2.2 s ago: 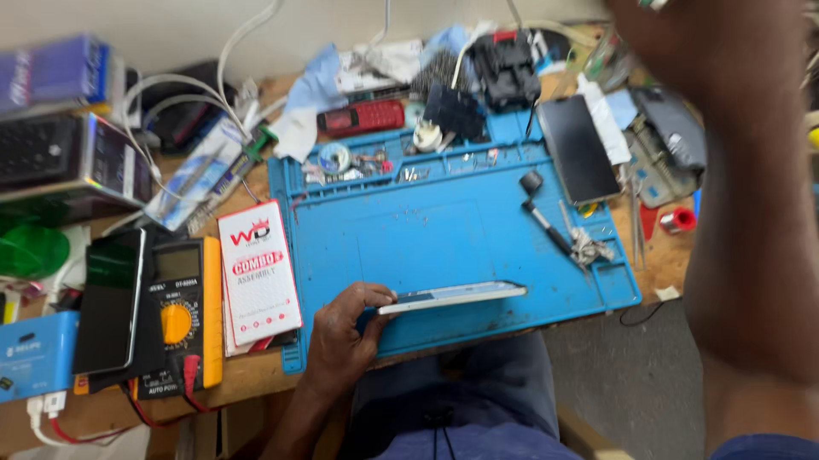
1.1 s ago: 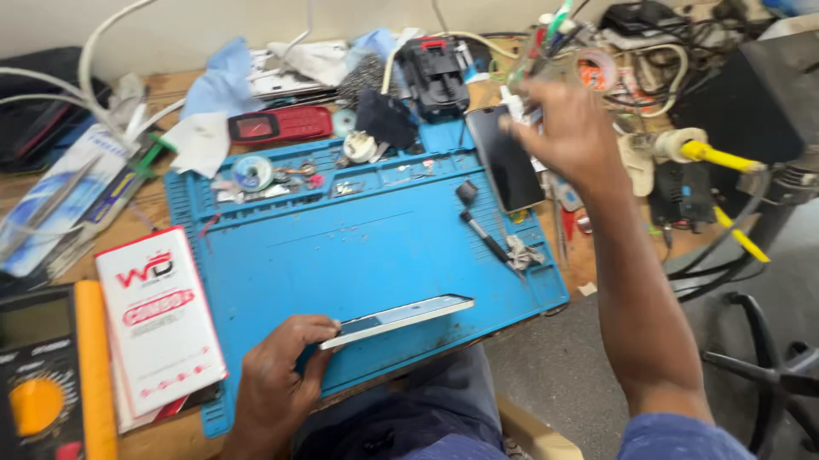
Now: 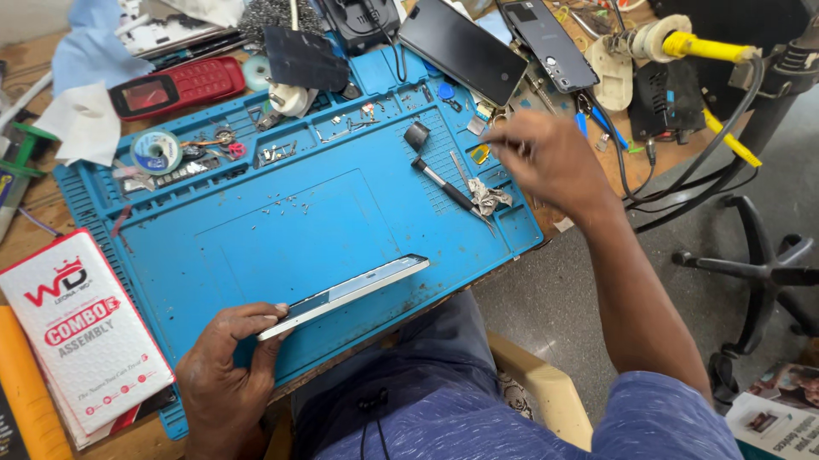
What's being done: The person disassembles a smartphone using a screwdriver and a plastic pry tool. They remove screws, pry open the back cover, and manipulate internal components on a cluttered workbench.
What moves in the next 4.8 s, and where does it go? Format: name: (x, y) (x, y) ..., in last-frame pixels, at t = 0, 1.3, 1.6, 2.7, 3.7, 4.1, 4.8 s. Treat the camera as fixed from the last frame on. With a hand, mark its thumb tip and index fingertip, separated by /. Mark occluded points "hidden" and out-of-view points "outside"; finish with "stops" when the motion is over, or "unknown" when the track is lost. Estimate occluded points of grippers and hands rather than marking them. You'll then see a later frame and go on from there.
white smartphone body without screen: (346, 295) (341, 281) (350, 273) (344, 262) (318, 266) (311, 266) (330, 257)
metal SIM ejector pin: hidden hidden hidden (301, 225) (280, 260) (280, 263) (346, 164)
left hand: (284, 325)/(270, 321) (279, 304)/(279, 286) (289, 291)/(291, 275) (289, 275)/(290, 260) (287, 273)/(285, 254) (287, 273)/(286, 254) (271, 272)/(268, 255)
right hand: (496, 152)/(489, 140) (464, 193)/(468, 191) (370, 236)/(367, 229) (314, 234)/(296, 216) (286, 252)/(287, 245) (286, 259)/(283, 254) (355, 171)/(353, 163)

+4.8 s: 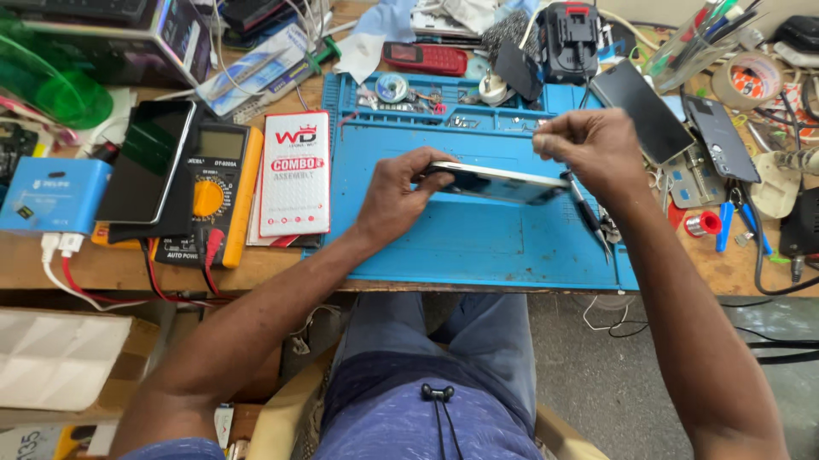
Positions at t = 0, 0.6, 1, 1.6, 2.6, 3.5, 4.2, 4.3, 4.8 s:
white smartphone body without screen: (499, 183) (492, 114) (448, 125) (443, 123) (412, 120) (417, 88) (458, 116) (455, 115) (469, 129)
blue plastic pry pick: (611, 132) (611, 132) (611, 132) (611, 132) (611, 132) (611, 132) (594, 141) (607, 132) (522, 204)
metal SIM ejector pin: (534, 132) hidden hidden hidden hidden (514, 173) stops
small SIM card tray: hidden hidden hidden hidden (490, 163) (506, 172) hidden hidden hidden
left hand: (452, 174)/(457, 161) (464, 169)/(487, 154) (434, 148)/(433, 123) (434, 152)/(427, 121) (411, 146)/(398, 119) (396, 93)/(442, 87) (448, 106)/(454, 96) (456, 112)/(458, 99) (486, 138)/(467, 109)
right hand: (538, 139)/(538, 134) (513, 130)/(498, 123) (486, 153)/(480, 141) (467, 186)/(465, 175) (503, 171)/(488, 153) (633, 170)/(628, 159) (593, 152)/(605, 145) (604, 130)/(613, 120) (521, 206)/(524, 197)

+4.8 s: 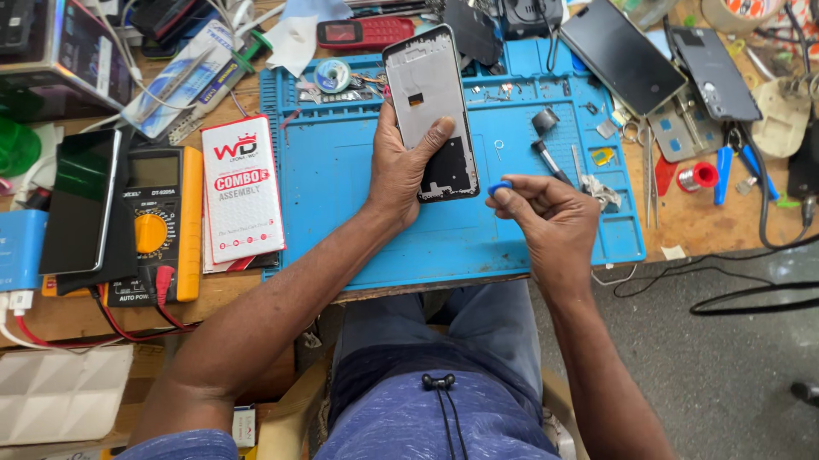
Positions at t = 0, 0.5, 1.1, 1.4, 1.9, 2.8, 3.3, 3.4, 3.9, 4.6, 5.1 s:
white smartphone body without screen: (431, 114) (436, 117) (438, 120) (439, 120) (444, 123) (464, 133) (477, 157) (478, 156) (488, 176) (498, 185) (497, 181)
blue plastic pry pick: (499, 189) (494, 186) (494, 184) (495, 181) (499, 162) (520, 85) (539, 91) (541, 101) (562, 132) (531, 133) (506, 133)
left hand: (449, 123)/(428, 91) (458, 127)/(432, 97) (460, 133)/(431, 106) (461, 129)/(433, 106) (465, 130)/(438, 107) (485, 145)/(459, 108) (482, 130)/(469, 99) (486, 127)/(478, 103) (502, 149)/(485, 144) (512, 171)/(490, 165) (509, 161)/(488, 150)
right hand: (502, 190)/(504, 179) (493, 188)/(495, 180) (492, 187)/(495, 179) (492, 183)/(495, 175) (495, 166)/(497, 159) (515, 89)/(517, 87) (536, 100)/(548, 91) (537, 109)/(550, 103) (557, 137)/(573, 128) (550, 161)/(545, 148) (531, 133)/(530, 118)

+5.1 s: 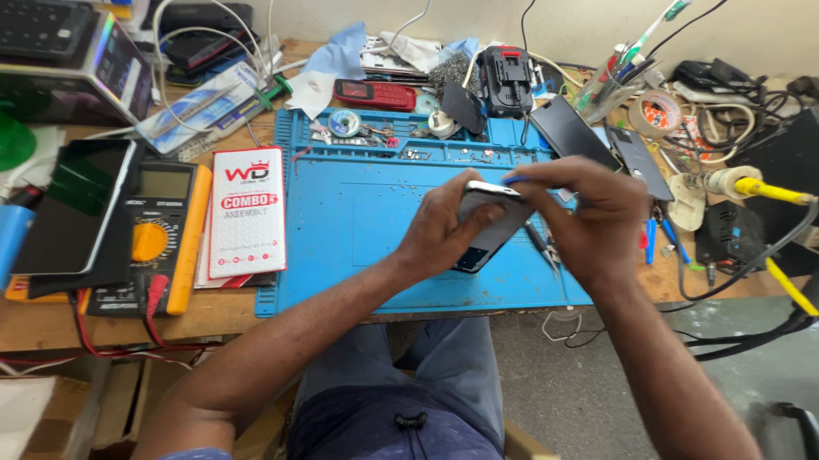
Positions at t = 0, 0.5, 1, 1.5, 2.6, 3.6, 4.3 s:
white smartphone body without screen: (490, 224) (494, 225) (487, 224) (478, 227) (425, 227) (433, 239) (422, 235)
blue plastic pry pick: (514, 180) (552, 196) (514, 190) hidden hidden hidden hidden
left hand: (501, 208)/(483, 199) (505, 206)/(490, 204) (503, 208)/(491, 199) (500, 220)/(491, 193) (459, 232)/(461, 224) (450, 234)/(442, 221) (408, 235)/(395, 229)
right hand: (524, 186)/(525, 174) (551, 201)/(559, 188) (527, 200)/(521, 189) (487, 190)/(482, 180) (498, 231)/(508, 230) (471, 235)/(471, 236) (430, 235)/(436, 236)

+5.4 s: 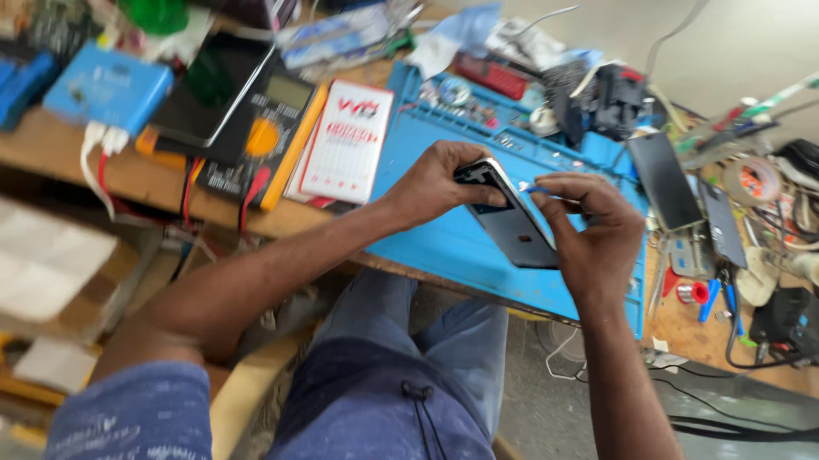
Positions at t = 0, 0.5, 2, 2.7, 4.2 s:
white smartphone body without screen: (509, 215) (536, 224) (559, 238) (567, 241) (569, 234)
blue plastic pry pick: (526, 188) (562, 195) (616, 230) (625, 233) (626, 225)
left hand: (499, 203)/(498, 188) (542, 205)/(535, 194) (588, 236)/(586, 216) (591, 237)/(587, 219) (589, 229)/(582, 215)
right hand: (536, 194)/(545, 185) (564, 204)/(574, 190) (611, 237)/(627, 234) (620, 238)/(639, 241) (630, 232)/(641, 225)

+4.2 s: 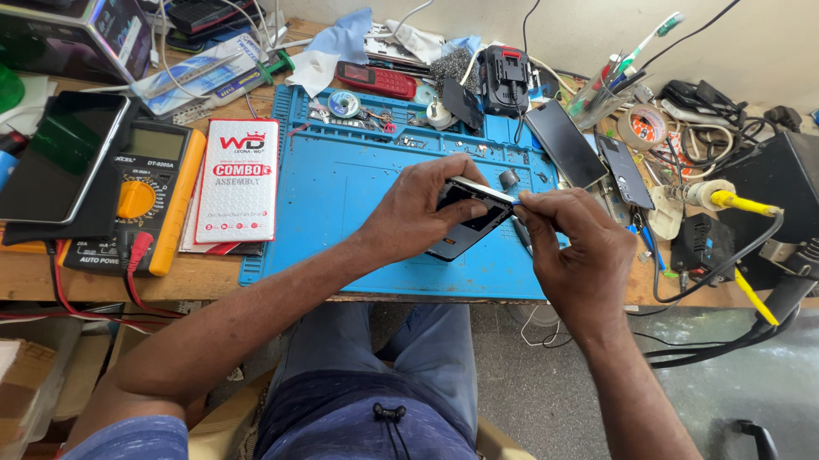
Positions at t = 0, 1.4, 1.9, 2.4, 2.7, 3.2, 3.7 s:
white smartphone body without screen: (471, 218) (461, 218) (456, 225) (455, 223) (458, 222) (465, 218) (414, 201)
blue plastic pry pick: (517, 199) hidden hidden (472, 190) (497, 188) (539, 185) (483, 215)
left hand: (487, 210)/(479, 197) (485, 209)/(474, 192) (483, 210)/(476, 192) (472, 204)/(468, 196) (478, 201)/(463, 201) (482, 225)/(459, 210) (463, 215)/(465, 189)
right hand: (523, 206)/(529, 197) (483, 196)/(470, 185) (470, 202)/(463, 188) (482, 192)/(480, 178) (485, 201)/(478, 180) (539, 189)/(541, 180) (483, 221)/(485, 215)

